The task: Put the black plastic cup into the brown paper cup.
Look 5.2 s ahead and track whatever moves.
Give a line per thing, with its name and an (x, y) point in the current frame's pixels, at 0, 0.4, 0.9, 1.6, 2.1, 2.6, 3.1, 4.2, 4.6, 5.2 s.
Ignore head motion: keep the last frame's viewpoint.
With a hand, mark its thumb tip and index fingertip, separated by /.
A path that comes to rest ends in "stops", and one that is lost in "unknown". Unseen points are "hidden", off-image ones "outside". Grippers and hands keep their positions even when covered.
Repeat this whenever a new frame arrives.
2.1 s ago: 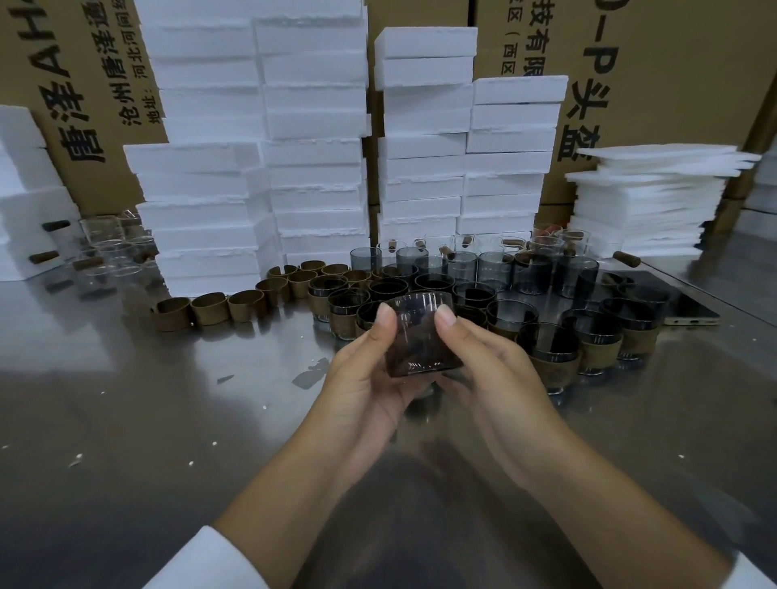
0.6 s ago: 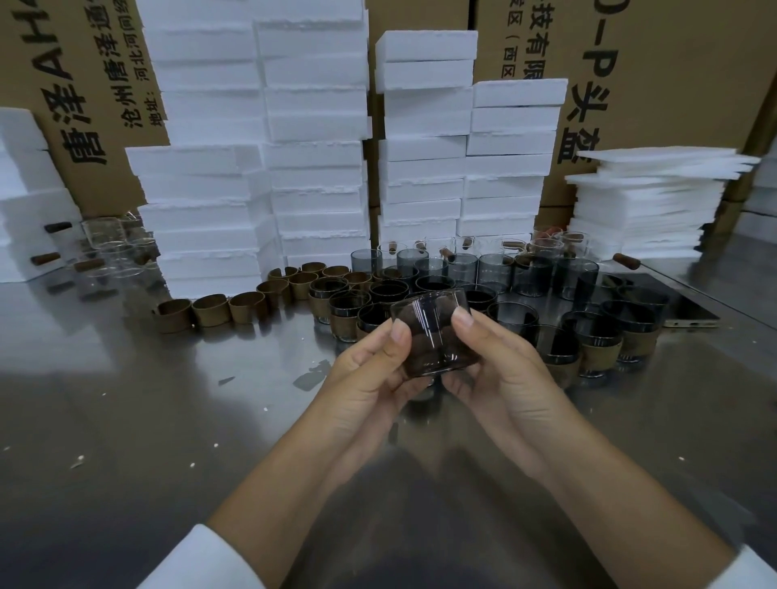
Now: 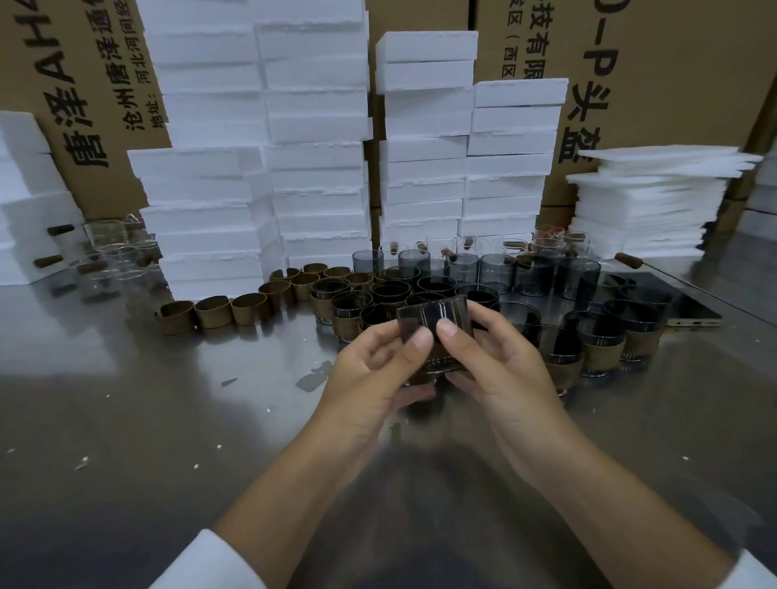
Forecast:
smoky black cup: (435, 336) (438, 340) (441, 332) (429, 329) (457, 350) (434, 336) (429, 330) (430, 319) (448, 318) (450, 318)
brown cup sleeve: (250, 308) (250, 308) (250, 308) (250, 308) (250, 308) (250, 308) (250, 308) (247, 306) (410, 261) (458, 301)
left hand: (434, 334)/(430, 325) (427, 331)/(438, 326) (414, 333)/(435, 326) (411, 320)/(443, 327) (445, 336)/(464, 350) (435, 337)/(437, 341) (418, 338)/(427, 335) (271, 296)/(268, 295) (424, 289)/(405, 272) (491, 335)/(438, 271)
right hand: (445, 328)/(439, 298) (444, 330)/(416, 326) (466, 315)/(440, 298) (459, 326)/(440, 294) (489, 296)/(428, 330) (437, 338)/(416, 329) (437, 342)/(423, 324) (440, 337)/(428, 319) (447, 320)/(443, 316) (481, 306)/(471, 276)

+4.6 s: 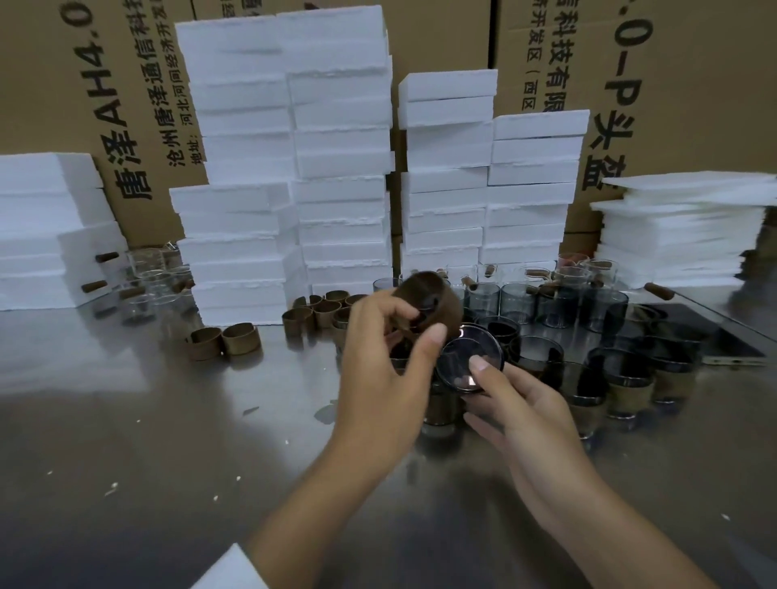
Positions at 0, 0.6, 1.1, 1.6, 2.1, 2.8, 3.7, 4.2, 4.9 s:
smoky black cup: (466, 357) (468, 358) (470, 365) (484, 364) (487, 361) (473, 357) (471, 358) (467, 373) (438, 377)
brown cup sleeve: (426, 307) (473, 351) (477, 360) (490, 357) (491, 357) (474, 354) (469, 364) (450, 371) (439, 386)
left hand: (440, 331)/(422, 314) (508, 382)/(455, 315) (516, 391)/(457, 323) (474, 369)/(451, 317) (475, 365)/(463, 329) (457, 359)/(465, 353) (455, 389)/(462, 356) (479, 424)/(464, 352) (457, 420)/(432, 350)
right hand: (464, 360)/(461, 353) (498, 349)/(489, 315) (504, 353)/(459, 327) (486, 358)/(471, 330) (500, 361)/(466, 327) (516, 339)/(460, 349) (509, 346)/(455, 345) (501, 337)/(442, 359) (469, 383)/(454, 338)

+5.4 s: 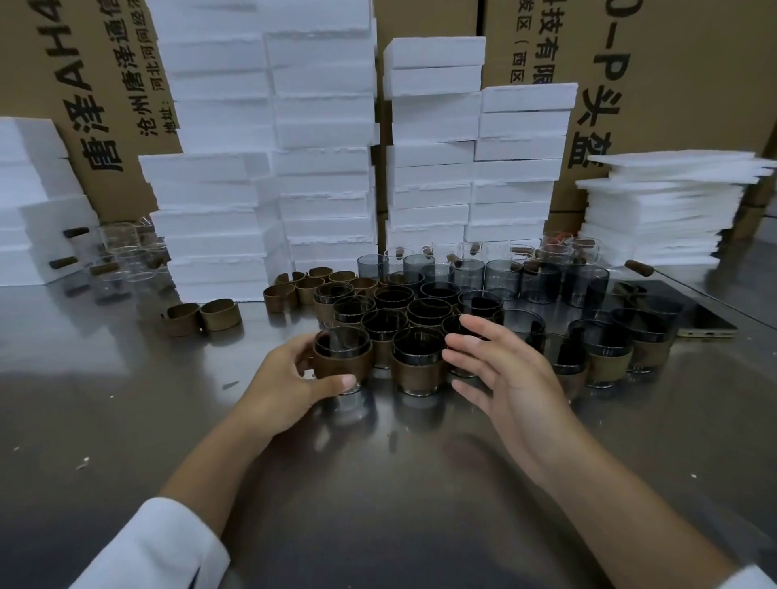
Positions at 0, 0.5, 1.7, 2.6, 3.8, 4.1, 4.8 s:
smoky black cup: (344, 358) (370, 358) (378, 332) (378, 332) hidden hidden hidden
brown cup sleeve: (344, 366) (370, 367) (367, 338) hidden hidden hidden hidden
smoky black cup: (540, 282) (540, 282) (539, 271) (524, 230) (447, 348) (454, 344) (428, 359)
left hand: (354, 386)/(343, 342) (377, 379)/(356, 335) (420, 346)/(412, 358) (404, 349)/(406, 356) (416, 327)/(436, 291) (416, 337)/(445, 304) (381, 308)/(431, 300)
right hand: (459, 339)/(453, 317) (455, 339)/(449, 318) (532, 248)/(524, 243) (514, 231)/(524, 230) (424, 355)/(434, 317) (429, 349)/(437, 316) (391, 380)/(412, 328)

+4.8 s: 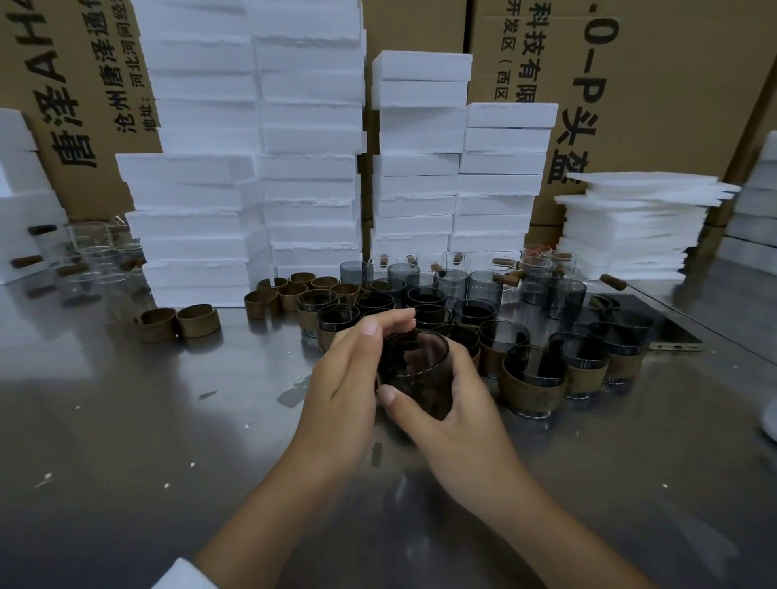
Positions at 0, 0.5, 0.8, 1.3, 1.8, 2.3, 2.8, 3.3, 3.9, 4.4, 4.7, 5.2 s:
smoky black cup: (415, 373) (425, 374) (438, 362) (422, 370) (438, 379) (445, 364) (422, 358) (385, 342) (426, 352) (427, 352) (419, 358) (425, 353)
left hand: (369, 321)/(418, 313) (402, 332)/(456, 332) (387, 336)/(437, 343) (385, 332)/(420, 313) (434, 340)/(473, 347) (400, 347)/(430, 323) (435, 381)/(420, 318) (405, 350)/(383, 301) (450, 393)/(420, 316) (447, 401)/(419, 322) stops
right hand: (377, 392)/(399, 340) (374, 386)/(394, 345) (396, 365)/(426, 329) (379, 380)/(403, 337) (382, 382)/(396, 347) (407, 357)/(426, 332) (383, 379)/(415, 326) (414, 384)/(409, 340) (448, 337)/(408, 342) (458, 331)/(373, 373) (450, 342)/(392, 382) (454, 335)/(409, 336)

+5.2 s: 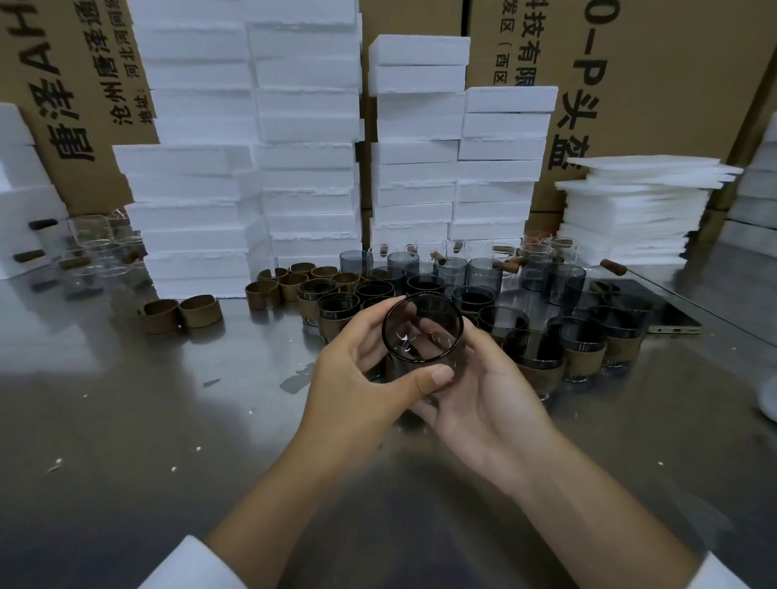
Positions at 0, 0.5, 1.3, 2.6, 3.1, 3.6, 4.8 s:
smoky black cup: (424, 336) (414, 336) (413, 345) (419, 333) (418, 334) (428, 331) (405, 323)
left hand: (449, 382)/(416, 304) (436, 360)/(407, 291) (396, 315)/(430, 317) (389, 311)/(420, 314) (416, 337)/(418, 320) (401, 335)/(408, 321) (408, 326)/(415, 338)
right hand: (452, 318)/(408, 320) (443, 312)/(381, 338) (430, 312)/(384, 322) (448, 315)/(394, 319) (431, 325)/(405, 313) (439, 319)/(414, 311) (406, 347)/(414, 301)

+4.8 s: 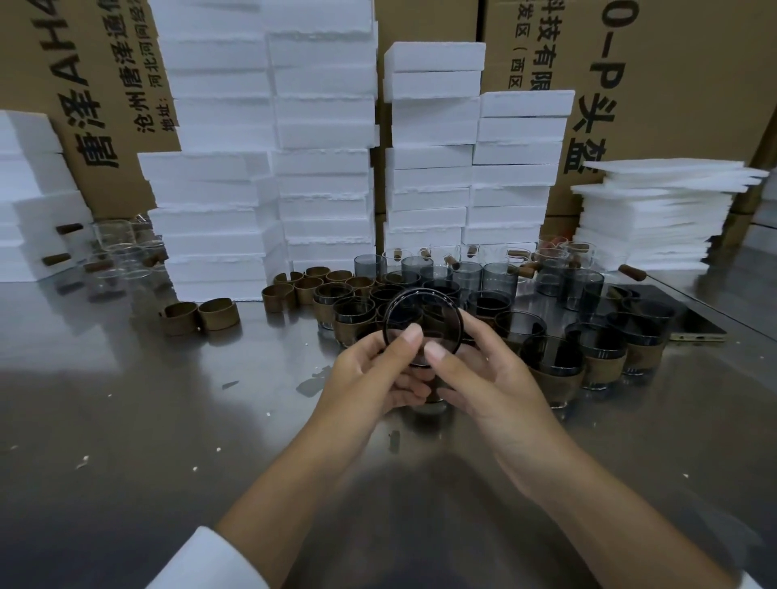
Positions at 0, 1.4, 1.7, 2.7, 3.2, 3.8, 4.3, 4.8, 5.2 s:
smoky black cup: (422, 328) (436, 323) (448, 329) (468, 327) (474, 326) (473, 325) (467, 326) (454, 329) (450, 327)
brown cup sleeve: (218, 315) (247, 316) (374, 254) (474, 307) (480, 312) (480, 316) (475, 318) (456, 321) (451, 335)
left hand: (426, 331)/(432, 343) (275, 298)/(252, 327) (369, 255)/(366, 275) (488, 341)/(463, 262) (486, 320)/(466, 265) (466, 336)/(448, 290) (449, 319)/(450, 295) (451, 331)/(461, 333) (434, 342)/(447, 322)
right hand: (424, 352)/(431, 306) (446, 345)/(425, 325) (449, 338)/(434, 329) (518, 286)/(446, 294) (485, 310)/(457, 293) (492, 321)/(458, 293) (495, 312)/(463, 302) (494, 306)/(443, 308) (483, 308)/(468, 287)

